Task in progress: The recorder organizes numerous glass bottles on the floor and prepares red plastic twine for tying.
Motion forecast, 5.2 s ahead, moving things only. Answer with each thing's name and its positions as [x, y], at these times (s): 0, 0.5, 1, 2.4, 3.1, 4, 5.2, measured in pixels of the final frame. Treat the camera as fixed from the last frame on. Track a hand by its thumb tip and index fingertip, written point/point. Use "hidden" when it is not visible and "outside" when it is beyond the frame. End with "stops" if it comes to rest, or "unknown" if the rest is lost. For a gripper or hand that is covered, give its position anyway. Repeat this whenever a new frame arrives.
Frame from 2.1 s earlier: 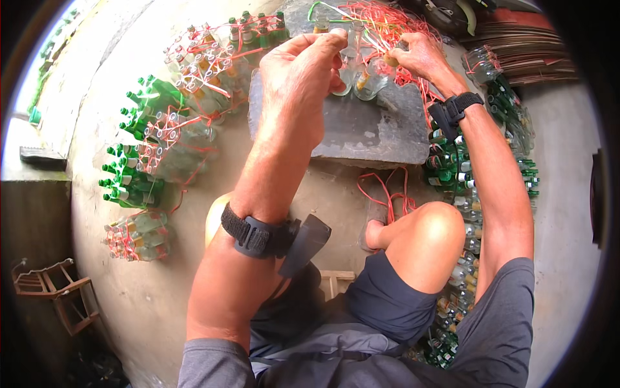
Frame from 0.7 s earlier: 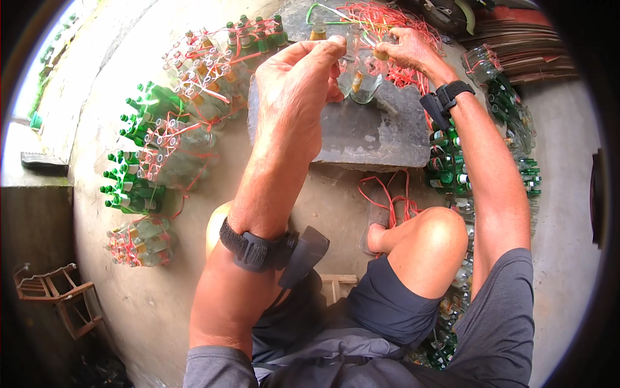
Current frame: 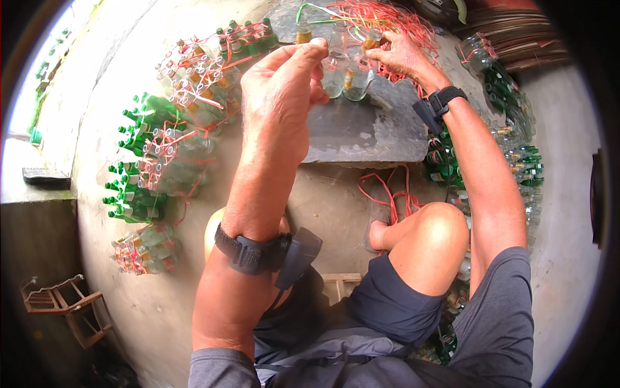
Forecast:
clear gold-necked bottle with red label: hidden hidden [463, 315] [457, 316] [449, 321] [473, 204] [300, 99]
left hand: [322, 44]/[323, 53] [297, 51]/[298, 49] [267, 51]/[267, 55] [241, 76]/[239, 82] [266, 87]/[266, 92] [287, 79]/[288, 85] [222, 53]/[227, 58]
right hand: [366, 52]/[373, 46] [418, 137]/[420, 137] [418, 260]/[420, 261] [459, 323]/[468, 320] [451, 324]/[452, 324] [505, 214]/[509, 207] [309, 61]/[321, 53]

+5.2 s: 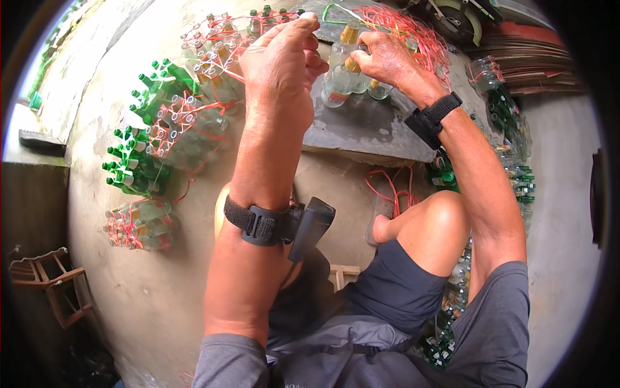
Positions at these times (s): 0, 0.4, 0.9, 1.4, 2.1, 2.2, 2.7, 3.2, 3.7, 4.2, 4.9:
clear gold-necked bottle with red label: [340, 84] [338, 84] [338, 82] [357, 92] stops
clear gold-necked bottle with orange label: [450, 307] [450, 307] [450, 307] [450, 307] [450, 307] [450, 307] [447, 307] [441, 308] [452, 283] [491, 195] [388, 111]
left hand: [310, 19]/[310, 26] [316, 20]/[316, 25] [319, 22]/[320, 26] [301, 27]/[303, 30] [291, 35]/[291, 40] [290, 37]/[290, 42] [286, 46]/[284, 51] [334, 82]/[332, 84] [394, 156]/[391, 148] [487, 206]/[500, 189] [417, 91]/[396, 86]
right hand: [356, 52]/[365, 48] [346, 47]/[355, 40] [345, 47]/[354, 35] [480, 176]/[482, 173] [433, 316]/[434, 316] [439, 321]/[443, 321] [454, 317]/[462, 313] [447, 315]/[446, 318] [470, 291]/[469, 293] [509, 199]/[512, 197] [481, 220]/[488, 207]

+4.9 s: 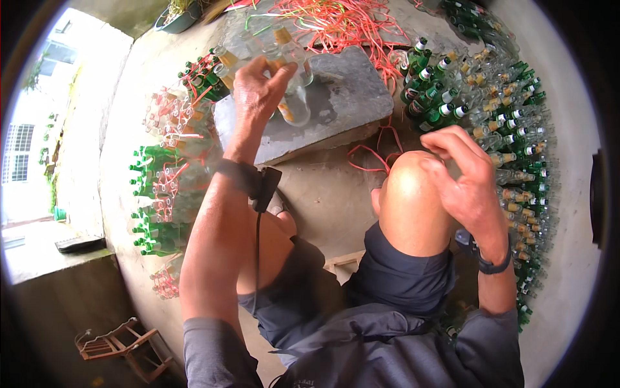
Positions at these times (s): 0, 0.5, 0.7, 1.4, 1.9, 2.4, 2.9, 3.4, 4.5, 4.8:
clear gold-necked bottle with orange label: [290, 102] [280, 90] [282, 89] [281, 89] [280, 89] [279, 89] [275, 87] stops
left hand: [294, 69]/[278, 77] [274, 63]/[263, 72] [274, 64]/[263, 71] [271, 64]/[260, 73] [268, 64]/[257, 73] [263, 63]/[254, 73] [246, 62]/[238, 67] [229, 70]/[210, 64] [236, 104]/[227, 90] [249, 108]/[240, 94]
right hand: [430, 162]/[432, 143] [471, 212]/[471, 204] [472, 221]/[471, 214] [456, 231]/[456, 223] [452, 236]/[453, 229] [449, 238]/[450, 232] [450, 250]/[452, 247] [496, 270]/[498, 269] [512, 267]/[519, 259] [507, 271]/[510, 267]

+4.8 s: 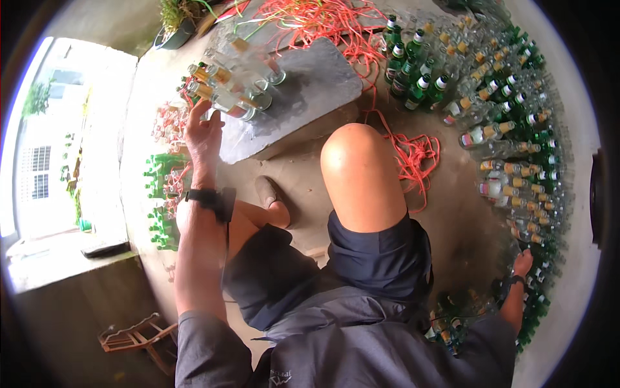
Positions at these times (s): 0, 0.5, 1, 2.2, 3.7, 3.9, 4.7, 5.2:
clear gold-necked bottle with orange label: [244, 89] [244, 89] [244, 89] [251, 92] [267, 80] stops
unlabelled clear glass bottle: [511, 248] [504, 255] [479, 214] [350, 107] [339, 109] [314, 100] [226, 102] [236, 96]
left hand: [218, 113]/[210, 102] [223, 115]/[216, 104] [224, 109]/[220, 99] [232, 63]/[225, 58] [253, 53]/[241, 44] [248, 54]/[235, 44] [189, 80]/[182, 72] [196, 77]/[197, 75]
right hand: [521, 256]/[524, 252] [514, 254]/[515, 254] [491, 214]/[494, 208] [380, 89]/[377, 78] [360, 90]/[357, 80] [331, 77]/[327, 68] [213, 77]/[214, 70] [219, 74]/[221, 68]

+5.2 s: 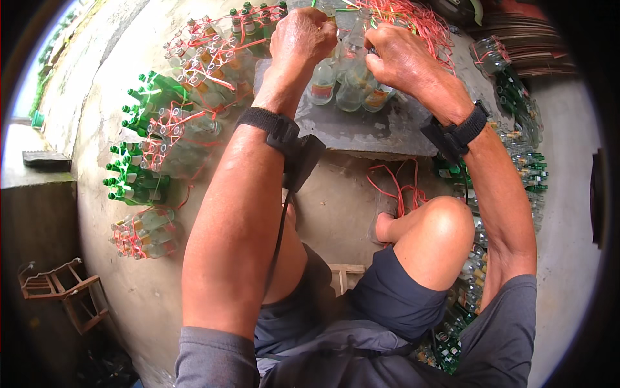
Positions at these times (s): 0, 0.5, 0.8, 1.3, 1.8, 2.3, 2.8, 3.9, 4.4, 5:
left hand: [330, 23]/[323, 20] [331, 23]/[326, 21] [335, 25]/[328, 24] [336, 28]/[329, 26] [338, 33]/[322, 20] [336, 37]/[322, 21] [334, 38]/[322, 20] [294, 26]/[264, 10] [323, 59]/[303, 43] [300, 59]/[286, 49]
right hand: [377, 53]/[377, 46] [373, 42]/[371, 34] [369, 38]/[366, 29] [365, 36]/[363, 27] [366, 37]/[364, 32] [371, 35]/[372, 35] [373, 38]/[376, 42] [468, 209]/[473, 201] [435, 299]/[437, 298] [456, 331]/[465, 332]

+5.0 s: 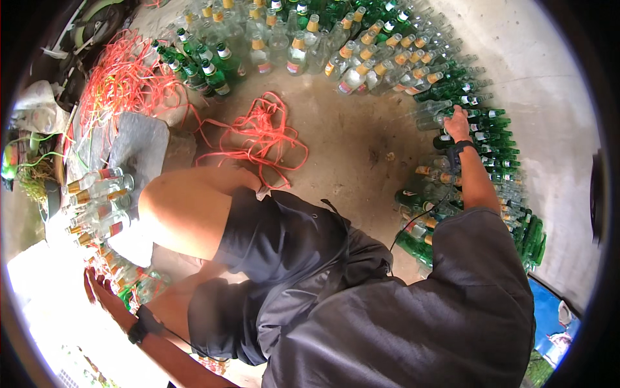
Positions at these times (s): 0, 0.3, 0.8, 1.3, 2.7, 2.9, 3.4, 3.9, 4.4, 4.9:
unlabelled clear glass bottle: [433, 120] [431, 117] [430, 116] [409, 122] [98, 262] [100, 261] [105, 254] [105, 254] [105, 247] [103, 247]
left hand: [88, 272]/[87, 268] [93, 276]/[90, 272] [103, 276]/[101, 271] [108, 282]/[105, 276] [97, 291]/[95, 284] [96, 293]/[95, 286] [96, 297]/[95, 289] [97, 297]/[96, 289] [96, 295]/[96, 287] [99, 289]/[97, 282]
right hand: [446, 117]/[454, 105] [444, 113]/[451, 98] [438, 105]/[441, 101] [424, 108]/[428, 107] [84, 222]/[80, 213] [86, 225]/[84, 218] [90, 223]/[86, 217] [90, 226]/[86, 220] [93, 224]/[82, 220] [100, 182]/[94, 171]

